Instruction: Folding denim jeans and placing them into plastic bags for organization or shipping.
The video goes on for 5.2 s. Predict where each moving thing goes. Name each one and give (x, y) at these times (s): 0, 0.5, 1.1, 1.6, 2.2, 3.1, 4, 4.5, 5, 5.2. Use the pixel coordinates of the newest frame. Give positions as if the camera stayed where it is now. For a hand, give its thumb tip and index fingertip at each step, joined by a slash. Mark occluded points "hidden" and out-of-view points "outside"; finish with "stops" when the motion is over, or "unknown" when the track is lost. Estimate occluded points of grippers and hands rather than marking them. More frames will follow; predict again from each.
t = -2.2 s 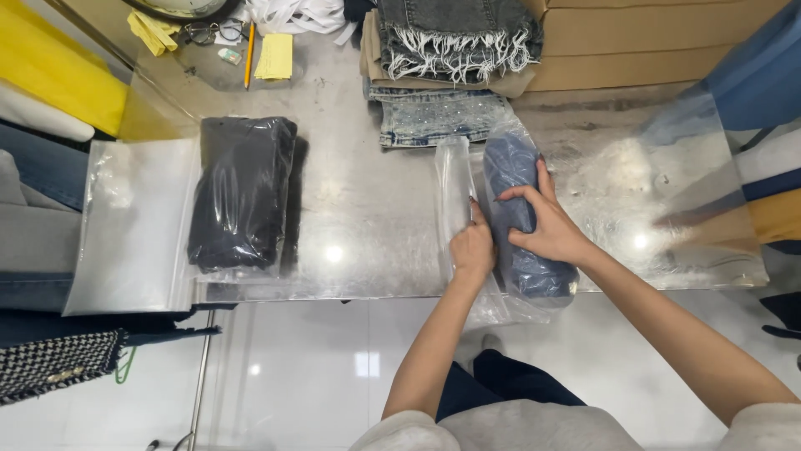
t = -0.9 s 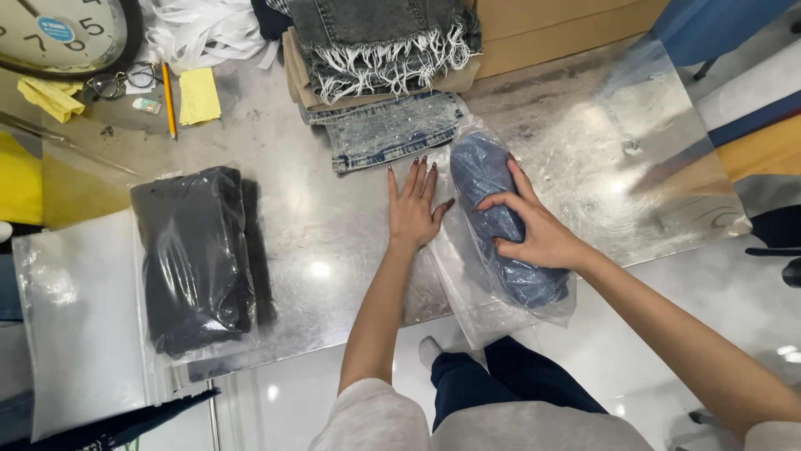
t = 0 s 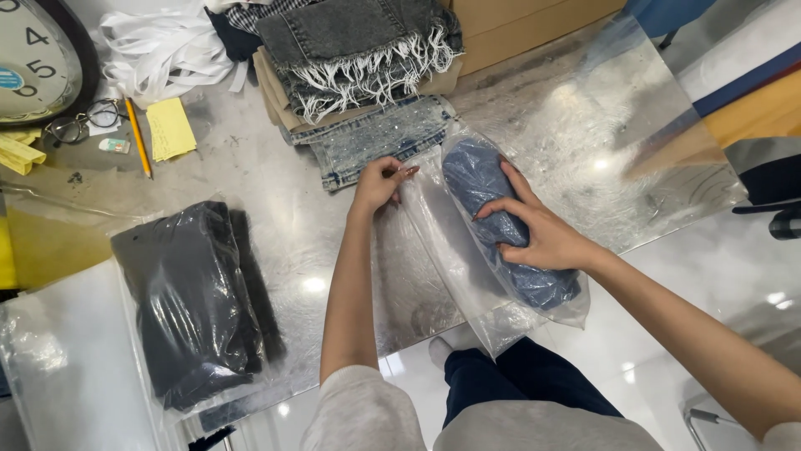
blue jeans in clear plastic bag: (507, 229) (507, 232) (491, 238) (487, 239) (482, 236) (479, 241) (318, 264) (299, 270) (288, 279) (290, 275)
left hand: (412, 175)/(408, 172) (412, 179)/(402, 177) (418, 222)/(404, 219) (442, 253)/(441, 252) (436, 248)/(438, 249) (439, 231)/(426, 250) (268, 259)/(273, 256) (276, 262)/(263, 258) (149, 373)/(126, 357) (189, 381)/(148, 372)
right hand: (500, 255)/(479, 217) (501, 253)/(481, 217) (482, 268)/(461, 236) (456, 273)/(446, 246) (455, 275)/(440, 252) (502, 208)/(502, 209) (314, 251)/(340, 246) (287, 256)/(332, 251) (276, 259)/(281, 202) (245, 276)/(228, 231)

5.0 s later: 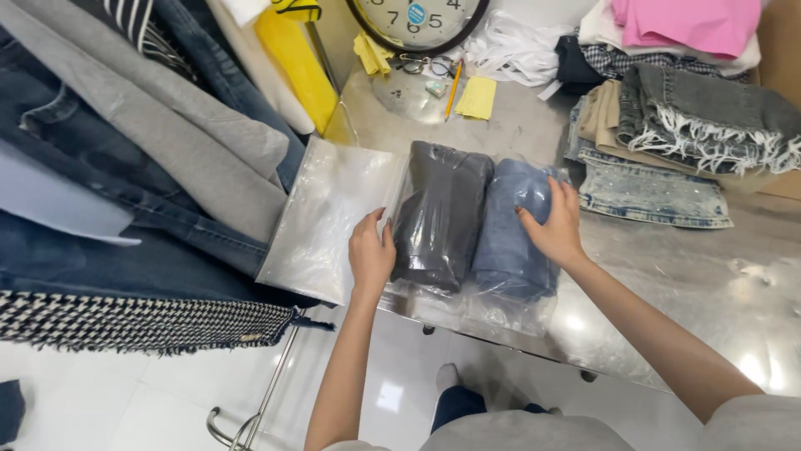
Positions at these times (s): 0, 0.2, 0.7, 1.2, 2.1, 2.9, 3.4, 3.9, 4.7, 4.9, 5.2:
gray frayed denim shorts: (710, 119) (710, 119) (710, 119) (710, 119) (710, 119) (710, 119) (710, 119) (710, 119) (710, 119) (710, 119) (692, 122)
clear plastic bag: (335, 219) (335, 219) (337, 219) (407, 179) (727, 338) (769, 343) (741, 316) (719, 313) (725, 307) stops
left hand: (389, 229)/(383, 209) (381, 258)/(362, 232) (370, 242)/(371, 231) (439, 223)/(443, 198) (650, 286)/(640, 283) (609, 257)/(595, 248) (733, 318)/(730, 279) (726, 309)/(728, 273) (634, 124)/(616, 143) (638, 107)/(584, 121) (616, 133)/(578, 129)
right hand: (519, 214)/(551, 180) (486, 212)/(499, 175) (484, 218)/(486, 193) (438, 190)/(445, 176) (769, 318)/outside outside outside outside (738, 197)/(708, 206) (742, 150)/(690, 178) (754, 122)/(706, 168)

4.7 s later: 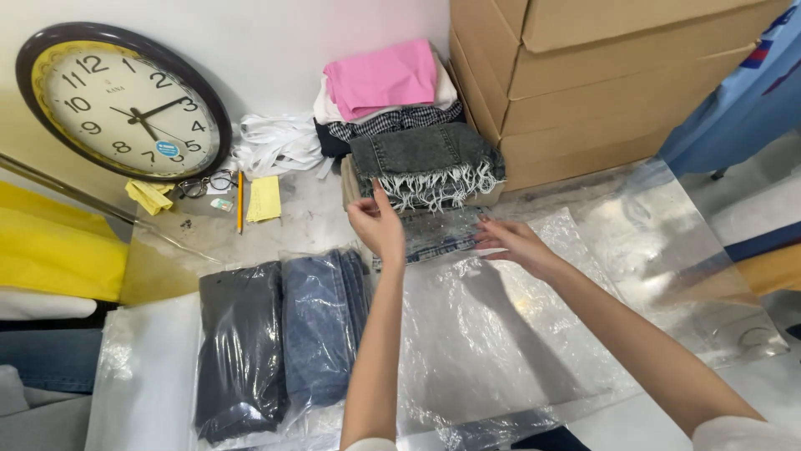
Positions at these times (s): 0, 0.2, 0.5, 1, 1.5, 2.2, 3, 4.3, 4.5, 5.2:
gray frayed denim shorts: (425, 165) (425, 165) (431, 166) (436, 167) (439, 176) (527, 247) (740, 276) (679, 330) (693, 335) (576, 331)
clear plastic bag: (501, 326) (501, 326) (501, 326) (501, 326) (501, 326) (501, 326) (520, 331) (555, 338) (573, 355) (559, 334)
left hand: (379, 190)/(377, 209) (376, 175)/(349, 196) (387, 190)/(359, 196) (390, 202)/(392, 227) (398, 173)/(407, 204) (484, 232)/(473, 216) (627, 286)/(589, 286) (622, 311)/(618, 284) (643, 317)/(646, 287) (551, 397)/(544, 424)
right hand: (484, 220)/(478, 227) (460, 187)/(454, 209) (457, 162)/(466, 193) (452, 170)/(473, 193) (442, 182)/(472, 207) (566, 200)/(560, 196) (748, 256)/(725, 261) (670, 304)/(649, 298) (663, 312)/(638, 301) (629, 286)/(557, 294)

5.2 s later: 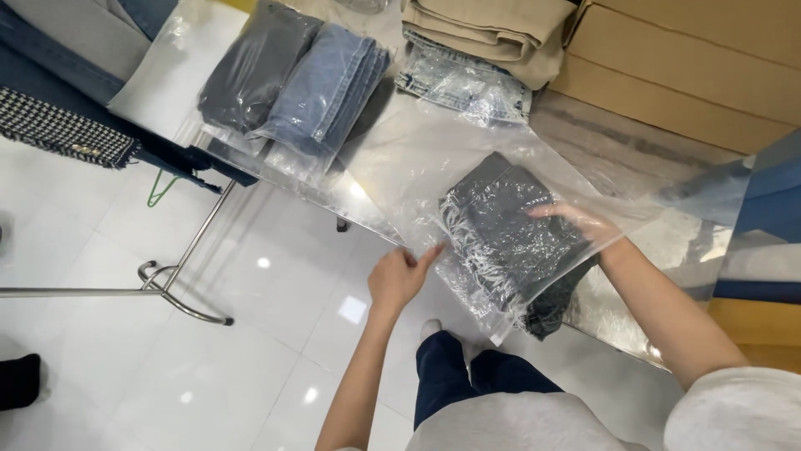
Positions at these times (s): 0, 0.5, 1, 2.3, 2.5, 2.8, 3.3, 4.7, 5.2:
gray frayed denim shorts: (516, 241) (492, 187) (494, 188) (436, 144) (433, 141) (432, 144) (432, 144) (461, 165) (491, 107)
clear plastic bag: (488, 207) (476, 195) (497, 209) (498, 221) (504, 222) (492, 227) (482, 220) (486, 210) (500, 155)
left hand: (444, 249)/(426, 267) (454, 275)/(452, 289) (456, 272)/(458, 283) (438, 252)/(433, 256) (447, 246)/(437, 258) (433, 248)/(432, 267) (404, 231)/(403, 235) (372, 192)/(382, 197) (361, 111)/(369, 119)
right hand: (593, 237)/(530, 213) (502, 162)/(504, 178) (507, 175)/(504, 172) (445, 161)/(465, 167) (446, 154)/(469, 164) (513, 184)/(509, 191) (695, 204)/(679, 207) (576, 141)/(571, 142) (645, 72)/(635, 78)

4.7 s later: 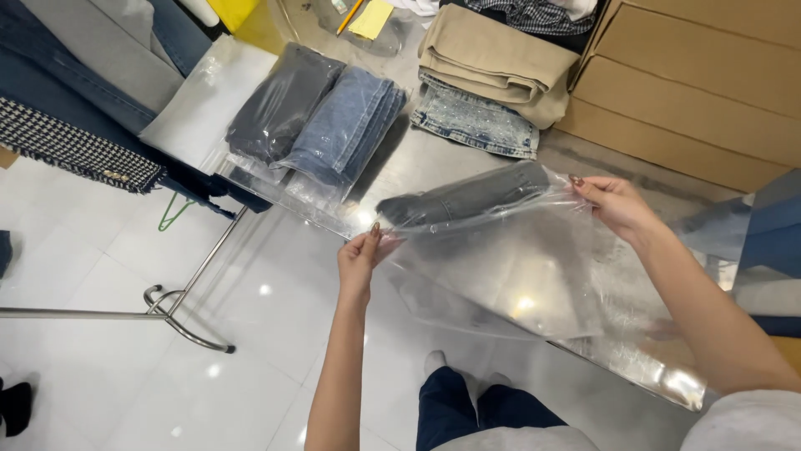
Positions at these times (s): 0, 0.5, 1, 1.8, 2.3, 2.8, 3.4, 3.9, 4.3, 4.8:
gray frayed denim shorts: (463, 200) (491, 149) (506, 109) (519, 237) (514, 248) (516, 266) (511, 266) (510, 267) (511, 260) (517, 268)
clear plastic bag: (488, 244) (501, 193) (499, 131) (516, 228) (507, 234) (512, 245) (511, 246) (511, 240) (510, 242) (515, 258)
left hand: (378, 225)/(388, 230) (371, 151)/(377, 158) (367, 119)/(374, 127) (415, 279)/(414, 279) (456, 185)/(453, 173) (473, 190)/(466, 189) (470, 189)/(464, 189) (479, 192)/(483, 181) (480, 203)/(509, 196) (477, 229)/(488, 232)
right hand: (573, 180)/(568, 181) (633, 120)/(625, 126) (651, 86)/(641, 97) (631, 235)/(634, 232) (499, 203)/(495, 190) (487, 236)/(486, 222) (481, 235)/(481, 224) (493, 232)/(495, 217) (499, 259)/(492, 222) (504, 261)/(499, 223)

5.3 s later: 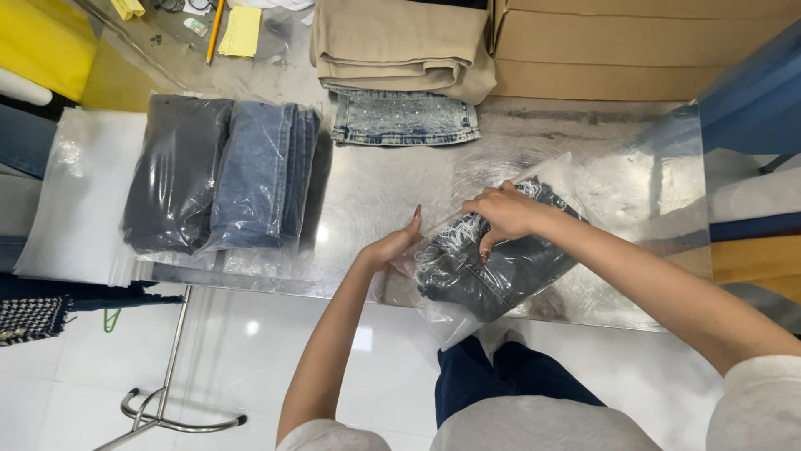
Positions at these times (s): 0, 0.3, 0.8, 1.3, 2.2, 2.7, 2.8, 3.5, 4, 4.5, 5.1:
gray frayed denim shorts: (497, 251) (496, 252) (501, 247) (498, 253) (240, 218) (189, 174) (186, 166) (172, 170) stops
clear plastic bag: (492, 251) (488, 250) (498, 250) (493, 260) (244, 232) (192, 186) (189, 178) (173, 181) stops
clear plastic bag: (80, 197) (80, 197) (80, 197) (80, 197) (80, 197) (80, 197) (80, 197) (80, 197) (80, 197) (86, 176) (99, 180)
left hand: (421, 210)/(422, 215) (397, 238)/(391, 254) (470, 208)/(456, 211) (449, 219)/(445, 227) (177, 223)/(195, 216) (132, 173)/(148, 166) (136, 169)/(151, 162) (108, 172)/(121, 167) (153, 228)/(130, 208) (98, 212)/(99, 191) (92, 229)/(68, 186)
right hand: (485, 257)/(464, 216) (479, 253)/(461, 210) (590, 228)/(586, 274) (526, 258)/(539, 263) (269, 208)/(302, 192) (221, 168)/(260, 146) (220, 165)/(260, 142) (233, 148)/(253, 151) (217, 149)/(219, 151) (172, 183)/(171, 181) (145, 180)/(153, 161)

